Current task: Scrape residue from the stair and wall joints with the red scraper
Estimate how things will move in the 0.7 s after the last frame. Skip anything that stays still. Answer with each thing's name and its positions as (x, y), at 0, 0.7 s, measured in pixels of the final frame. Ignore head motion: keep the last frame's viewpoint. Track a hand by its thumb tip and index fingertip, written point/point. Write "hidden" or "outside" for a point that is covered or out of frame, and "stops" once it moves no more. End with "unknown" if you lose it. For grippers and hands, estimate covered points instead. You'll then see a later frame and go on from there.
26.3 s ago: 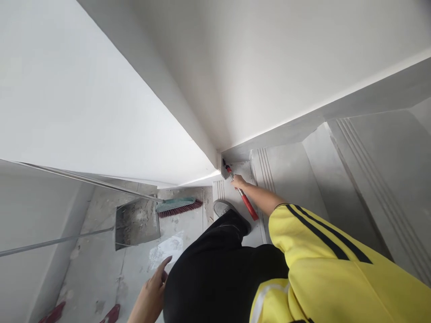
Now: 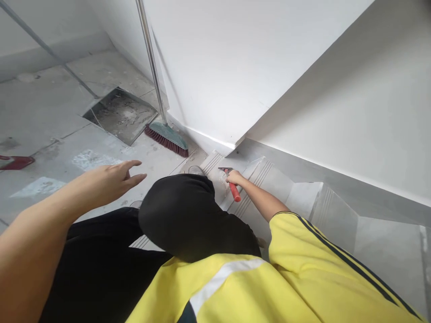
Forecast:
red-handled scraper: (232, 185) (241, 184)
right hand: (226, 184)/(227, 182) (234, 181)/(236, 182)

